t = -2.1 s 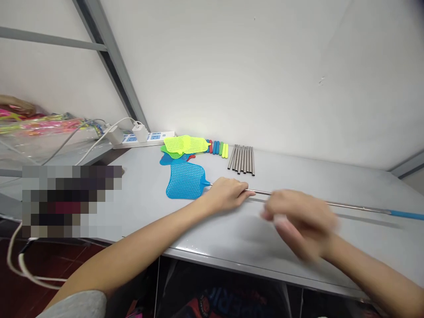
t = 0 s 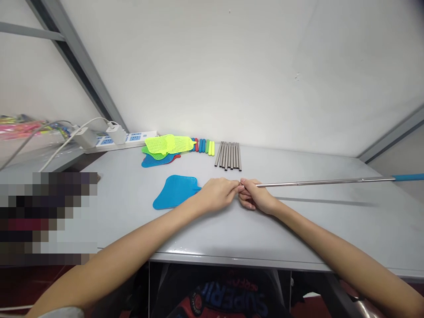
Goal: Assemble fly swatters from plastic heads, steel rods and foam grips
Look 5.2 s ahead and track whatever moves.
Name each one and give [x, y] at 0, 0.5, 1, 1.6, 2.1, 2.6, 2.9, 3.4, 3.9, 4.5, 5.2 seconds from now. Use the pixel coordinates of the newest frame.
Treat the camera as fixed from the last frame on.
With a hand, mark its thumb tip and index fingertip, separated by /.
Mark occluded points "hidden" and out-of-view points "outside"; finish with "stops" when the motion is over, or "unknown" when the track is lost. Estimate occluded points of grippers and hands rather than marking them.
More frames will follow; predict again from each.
blue fly swatter with telescopic steel rod: [282, 184] [281, 182] [280, 184] [287, 187] [290, 187] [280, 184] [281, 185] [282, 186] [281, 189] [282, 190] [282, 185]
left hand: [240, 189]/[234, 193] [230, 177]/[219, 181] [228, 176]/[217, 180] [232, 184]/[223, 187] [235, 188]/[228, 191] [238, 182]/[226, 185] [234, 179]/[225, 183] [231, 181]/[216, 185] [235, 184]/[219, 189] [239, 188]/[224, 193] [241, 184]/[224, 190]
right hand: [240, 179]/[250, 195] [245, 171]/[254, 186] [247, 172]/[258, 188] [248, 175]/[258, 190] [245, 178]/[255, 192] [244, 174]/[254, 188] [244, 172]/[255, 188] [245, 174]/[252, 192] [247, 177]/[256, 194] [243, 179]/[253, 197] [242, 175]/[254, 191]

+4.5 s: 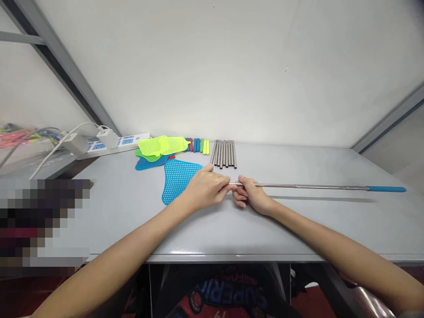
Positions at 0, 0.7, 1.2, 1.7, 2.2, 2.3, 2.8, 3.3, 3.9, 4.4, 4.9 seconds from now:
blue fly swatter with telescopic steel rod: [276, 185] [276, 180] [261, 169] [261, 167] [259, 172] [259, 172] [267, 166] [275, 172] [275, 174] [268, 170] [258, 180]
left hand: [233, 186]/[219, 192] [235, 182]/[218, 189] [222, 173]/[213, 175] [215, 172]/[206, 175] [222, 177]/[211, 184] [221, 178]/[211, 185] [219, 175]/[209, 182] [219, 176]/[208, 184] [222, 178]/[212, 186] [224, 176]/[213, 182] [226, 180]/[215, 185]
right hand: [237, 176]/[247, 194] [236, 173]/[249, 188] [248, 162]/[258, 176] [252, 160]/[260, 172] [254, 168]/[257, 169] [253, 169]/[255, 170] [251, 166]/[258, 177] [249, 168]/[256, 183] [246, 170]/[253, 186] [239, 175]/[241, 193] [241, 181]/[234, 178]

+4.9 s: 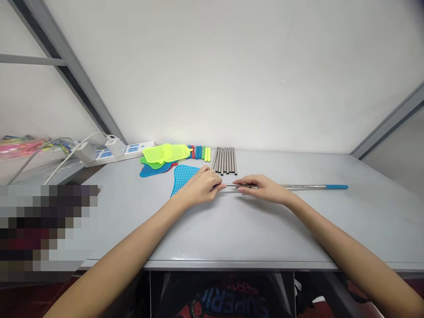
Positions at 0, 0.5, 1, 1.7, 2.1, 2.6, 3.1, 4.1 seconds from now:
blue fly swatter with telescopic steel rod: [258, 186] [268, 196] [273, 203] [272, 204] [274, 206] [264, 193] stops
left hand: [227, 187]/[216, 191] [231, 194]/[221, 199] [236, 201]/[227, 206] [235, 200]/[224, 207] [237, 202]/[226, 208] [233, 193]/[221, 198] stops
right hand: [242, 188]/[235, 185] [241, 193]/[249, 204] [244, 200]/[255, 206] [237, 202]/[243, 211] [240, 201]/[242, 212] [252, 197]/[254, 204] [248, 193]/[255, 203] [243, 196]/[248, 205]

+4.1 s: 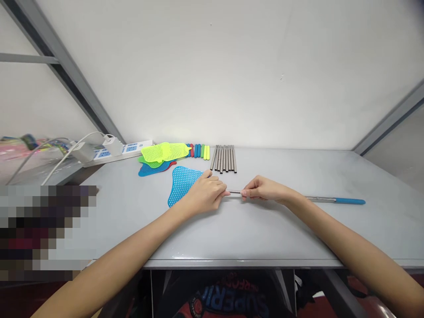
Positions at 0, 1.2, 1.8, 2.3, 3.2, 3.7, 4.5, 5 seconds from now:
blue fly swatter with telescopic steel rod: [262, 194] [260, 192] [253, 190] [259, 196] [258, 200] [256, 199] [247, 196] [247, 197]
left hand: [229, 193]/[217, 197] [226, 190]/[214, 194] [223, 190]/[213, 196] [227, 195]/[221, 200] [233, 198]/[220, 201] [233, 199]/[219, 201] [231, 199]/[220, 206] [231, 199]/[220, 206]

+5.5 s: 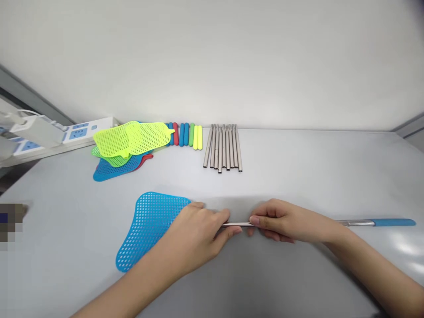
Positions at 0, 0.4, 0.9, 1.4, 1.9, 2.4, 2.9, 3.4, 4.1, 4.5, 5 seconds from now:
blue fly swatter with telescopic steel rod: [264, 224] [266, 228] [267, 229] [267, 221] [267, 216] [269, 220] [277, 223] [284, 230] [280, 208] [284, 212] [286, 219]
left hand: [237, 228]/[219, 232] [240, 232]/[220, 228] [238, 234]/[219, 229] [230, 219]/[214, 228] [227, 214]/[213, 223] [216, 219]/[201, 228] [223, 225]/[214, 236] [230, 228]/[215, 237] [211, 209]/[203, 212] [215, 210]/[206, 222] [220, 215]/[210, 224]
right hand: [252, 220]/[253, 239] [253, 230]/[253, 242] [253, 238]/[252, 233] [251, 226]/[253, 229] [247, 217]/[250, 226] [255, 221]/[267, 232] [261, 222]/[268, 236] [260, 224]/[267, 241] [269, 211]/[271, 215] [268, 212]/[272, 221] [265, 214]/[271, 228]

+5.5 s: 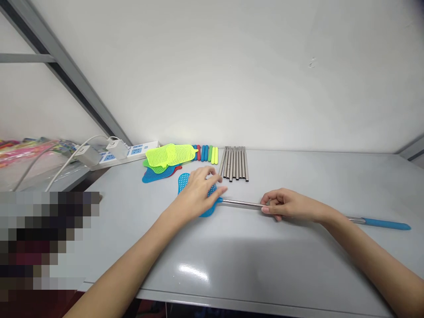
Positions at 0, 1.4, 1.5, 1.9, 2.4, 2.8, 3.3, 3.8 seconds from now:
blue fly swatter with telescopic steel rod: [278, 208] [281, 215] [281, 214] [280, 213] [278, 211] [281, 213] [279, 211] [266, 205]
left hand: [225, 189]/[222, 186] [210, 178]/[202, 179] [210, 178]/[203, 179] [210, 174]/[204, 175] [206, 175]/[200, 176] [208, 175]/[204, 176] [236, 197]/[235, 194] [229, 200]/[230, 207]
right hand: [265, 212]/[264, 213] [263, 210]/[275, 223] [262, 209]/[275, 223] [261, 209]/[264, 221] [261, 209]/[271, 221] [260, 212]/[275, 222] [259, 207]/[263, 221] [266, 208]/[266, 215]

